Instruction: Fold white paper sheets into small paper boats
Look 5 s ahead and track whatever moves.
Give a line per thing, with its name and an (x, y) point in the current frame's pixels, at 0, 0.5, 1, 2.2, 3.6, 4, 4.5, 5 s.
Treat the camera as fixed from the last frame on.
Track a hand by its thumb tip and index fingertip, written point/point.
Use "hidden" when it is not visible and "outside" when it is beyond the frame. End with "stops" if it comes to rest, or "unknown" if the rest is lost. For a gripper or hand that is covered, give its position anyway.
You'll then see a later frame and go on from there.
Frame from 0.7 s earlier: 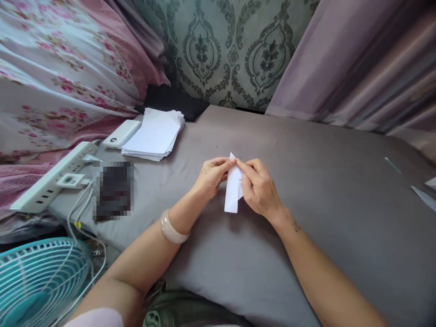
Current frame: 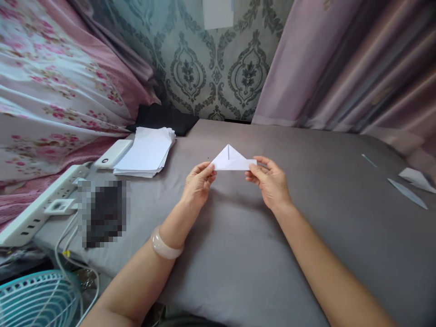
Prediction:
white folded paper boat: (231, 161) (246, 167) (248, 190) (235, 186) (235, 198) (231, 201) (231, 202) (236, 201)
left hand: (215, 165)/(209, 164) (232, 174)/(231, 179) (242, 183)/(242, 175) (233, 172)/(234, 168) (228, 168)/(228, 170) (228, 170)/(228, 175) (231, 172)/(229, 175) (229, 169)/(230, 175)
right hand: (250, 164)/(253, 158) (258, 160)/(255, 158) (251, 167)/(258, 160) (237, 172)/(233, 169) (231, 175)/(230, 171) (236, 182)/(224, 178) (229, 177)/(229, 181) (232, 180)/(233, 179)

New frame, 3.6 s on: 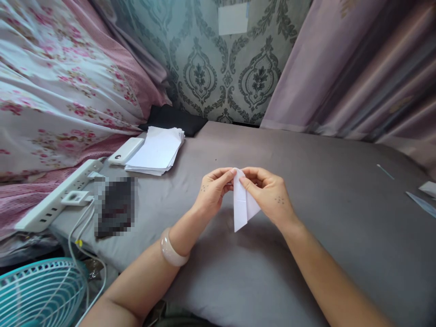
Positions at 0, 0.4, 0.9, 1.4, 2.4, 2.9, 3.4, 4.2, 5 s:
white folded paper boat: (243, 201) (238, 204) (238, 205) (244, 204) (255, 204) (249, 195) (244, 194) (241, 192) (242, 202)
left hand: (238, 170)/(237, 173) (236, 172)/(236, 177) (240, 175)/(237, 178) (238, 172)/(238, 178) (249, 192)/(251, 173) (249, 188)/(252, 172) (245, 183)/(248, 174) (235, 182)/(245, 179) (230, 197)/(239, 200)
right hand: (239, 178)/(238, 174) (245, 185)/(232, 180) (238, 180)/(236, 183) (240, 182)/(241, 182) (251, 178)/(245, 177) (251, 178)/(247, 176) (245, 175)/(244, 174) (247, 180)/(242, 173) (255, 205)/(240, 192)

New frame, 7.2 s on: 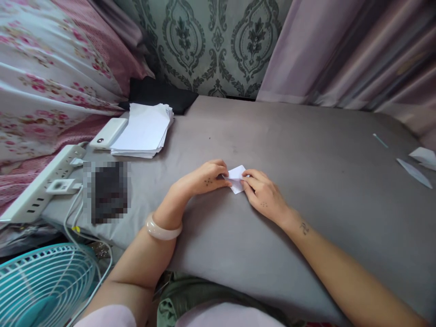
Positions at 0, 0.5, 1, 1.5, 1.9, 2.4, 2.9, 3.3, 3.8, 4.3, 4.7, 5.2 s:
white folded paper boat: (236, 179) (238, 179) (239, 180) (241, 180) (243, 171) (242, 180) (241, 186) (240, 187) (240, 187) (241, 191) (241, 196) (268, 169)
left hand: (232, 184)/(229, 181) (230, 171)/(225, 175) (232, 172)/(239, 172) (227, 182)/(241, 178) (235, 164)/(237, 167) (237, 177)/(236, 177) (230, 178)/(237, 184) (223, 182)/(234, 188) (236, 187)/(228, 192) (238, 187)/(234, 184) (242, 191)/(236, 190) (275, 156)/(271, 156)
right hand: (244, 182)/(239, 184) (247, 175)/(252, 182) (247, 177)/(250, 176) (259, 190)/(243, 183) (254, 173)/(248, 173) (252, 180)/(247, 179) (258, 185)/(243, 186) (258, 190)/(245, 190) (252, 184)/(251, 187) (244, 187)/(244, 186) (245, 188)/(239, 192) (278, 168)/(269, 172)

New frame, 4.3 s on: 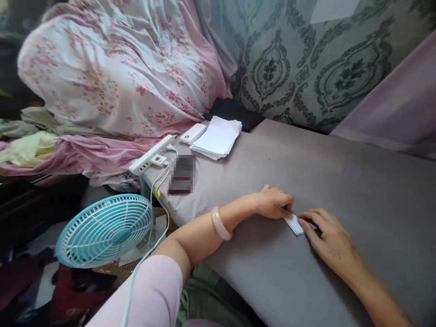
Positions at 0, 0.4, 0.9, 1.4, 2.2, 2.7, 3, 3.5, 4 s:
white folded paper boat: (294, 223) (297, 229) (353, 214) (356, 222) (343, 215) (348, 215) (344, 222) (353, 224) (358, 235)
left hand: (294, 218)/(288, 213) (300, 224)/(291, 220) (372, 203)/(360, 202) (383, 210)/(351, 215) (355, 211)/(342, 215) (353, 215)/(349, 214) (357, 220)/(353, 220) (358, 210)/(361, 220) (361, 228)/(346, 231)
right hand: (301, 222)/(298, 220) (305, 223)/(294, 223) (370, 219)/(351, 218) (366, 223)/(348, 220) (357, 227)/(351, 213) (364, 229)/(348, 219) (349, 222)/(348, 223) (359, 225)/(349, 223) (372, 241)/(359, 237)

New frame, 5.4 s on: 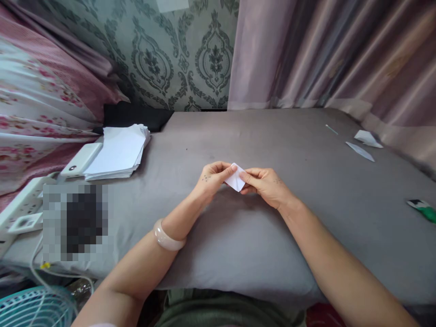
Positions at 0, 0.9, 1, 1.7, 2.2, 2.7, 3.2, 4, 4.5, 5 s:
white folded paper boat: (236, 178) (235, 173) (234, 172) (237, 168) (236, 177) stops
left hand: (238, 165)/(237, 172) (234, 161)/(230, 171) (234, 161)/(229, 171) (237, 165)/(230, 167) (237, 175)/(240, 169) (242, 175)/(243, 172) (240, 174)/(242, 172) (228, 173)/(236, 172) (230, 187)/(230, 184) (231, 178)/(232, 180)
right hand: (239, 173)/(234, 177) (237, 167)/(234, 181) (233, 172)/(233, 182) (242, 166)/(241, 168) (242, 175)/(238, 174) (243, 175)/(238, 174) (244, 176)/(237, 173) (245, 175)/(239, 172) (256, 177)/(248, 178) (244, 183)/(248, 186)

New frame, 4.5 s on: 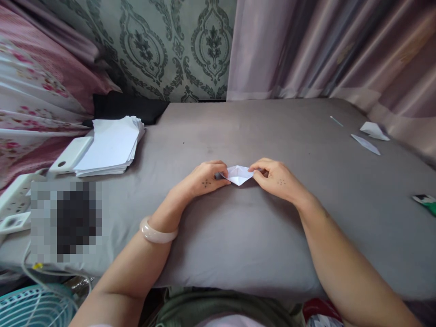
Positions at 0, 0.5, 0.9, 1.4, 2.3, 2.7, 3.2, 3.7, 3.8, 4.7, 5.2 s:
white folded paper boat: (238, 174) (237, 171) (237, 169) (238, 172) (232, 173) (235, 175) (227, 170) (229, 170) (228, 170) (289, 130) (286, 129)
left hand: (229, 183)/(229, 180) (231, 174)/(231, 176) (232, 173)/(229, 171) (231, 175)/(232, 156) (223, 168)/(228, 153) (227, 165)/(227, 160) (217, 156)/(216, 157) (218, 160)/(220, 159) (221, 162)/(222, 159) (216, 152)/(212, 150) (216, 152)/(212, 150)
right hand: (257, 172)/(248, 174) (244, 179)/(248, 182) (248, 173)/(246, 177) (248, 176)/(245, 165) (239, 187)/(236, 184) (243, 190)/(240, 187) (243, 187)/(241, 191) (245, 184)/(242, 189) (243, 184)/(241, 188) (292, 141)/(290, 139) (291, 143)/(288, 135)

